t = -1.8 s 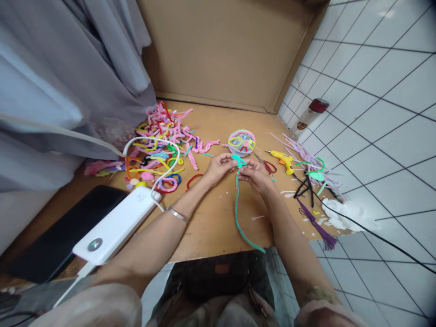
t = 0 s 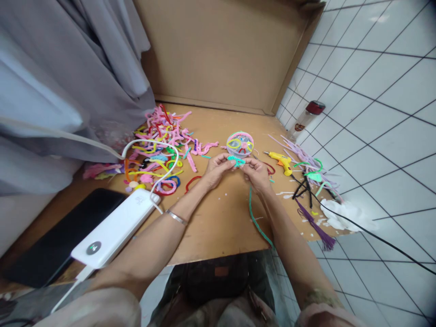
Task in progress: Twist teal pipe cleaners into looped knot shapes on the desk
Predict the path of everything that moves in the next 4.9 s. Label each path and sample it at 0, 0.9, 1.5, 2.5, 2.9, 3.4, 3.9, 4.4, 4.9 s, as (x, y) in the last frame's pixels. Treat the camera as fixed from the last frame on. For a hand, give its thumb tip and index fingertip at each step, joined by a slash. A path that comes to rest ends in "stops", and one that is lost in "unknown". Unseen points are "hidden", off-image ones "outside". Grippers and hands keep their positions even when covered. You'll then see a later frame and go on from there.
right hand: (237, 164)/(240, 164) (236, 173)/(236, 172) (233, 166)/(236, 166) (240, 163)/(240, 165) (244, 161)/(242, 162) (231, 172)/(230, 171) (233, 165)/(234, 163) (237, 166)/(233, 166) (240, 164)/(236, 164)

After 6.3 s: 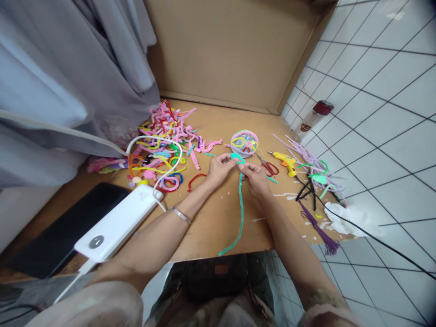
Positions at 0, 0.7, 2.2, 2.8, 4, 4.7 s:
left hand: (240, 161)/(237, 163) (243, 162)/(237, 166) (247, 169)/(239, 171) (245, 167)/(239, 171) (244, 166)/(239, 170) (239, 160)/(235, 165)
right hand: (237, 166)/(240, 170) (239, 165)/(242, 171) (245, 162)/(246, 164) (243, 163)/(245, 165) (245, 161)/(245, 163) (235, 166)/(239, 170)

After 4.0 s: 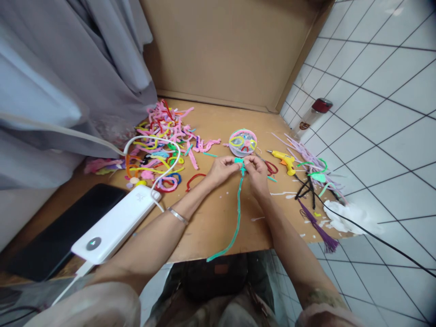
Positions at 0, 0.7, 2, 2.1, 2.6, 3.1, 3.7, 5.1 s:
right hand: (244, 160)/(244, 162) (234, 166)/(237, 169) (251, 160)/(246, 160) (249, 160)/(246, 160) (244, 160)/(239, 158) (239, 161)/(239, 161) stops

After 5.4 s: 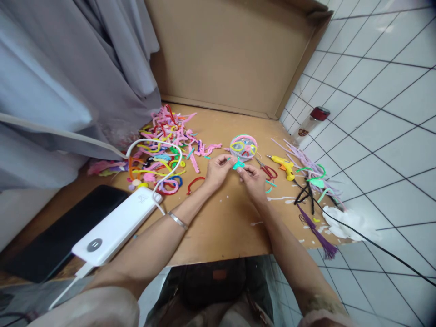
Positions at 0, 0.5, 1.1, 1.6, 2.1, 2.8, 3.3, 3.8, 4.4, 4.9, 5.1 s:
left hand: (240, 160)/(236, 163) (243, 164)/(239, 165) (243, 164)/(239, 167) (246, 167)/(240, 167) (244, 164)/(239, 165) (246, 166)/(240, 167) (238, 158)/(233, 161) (235, 159)/(230, 164) (241, 174)/(236, 176) (245, 173)/(242, 174) (244, 170)/(242, 170)
right hand: (237, 168)/(237, 170) (238, 166)/(242, 176) (246, 167)/(237, 159) (244, 166)/(236, 162) (243, 166)/(238, 160) (244, 165)/(240, 163) (240, 169)/(236, 167) (238, 171)/(236, 174) (247, 166)/(240, 164) stops

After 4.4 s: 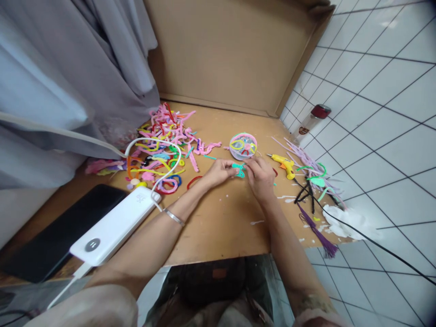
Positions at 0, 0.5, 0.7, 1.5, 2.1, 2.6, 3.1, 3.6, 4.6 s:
left hand: (241, 172)/(236, 175) (245, 171)/(242, 172) (244, 169)/(242, 168) (244, 164)/(242, 169) (244, 164)/(242, 168) (246, 167)/(243, 167) (246, 167)/(242, 167) (248, 170)/(242, 170) (247, 171)/(243, 172)

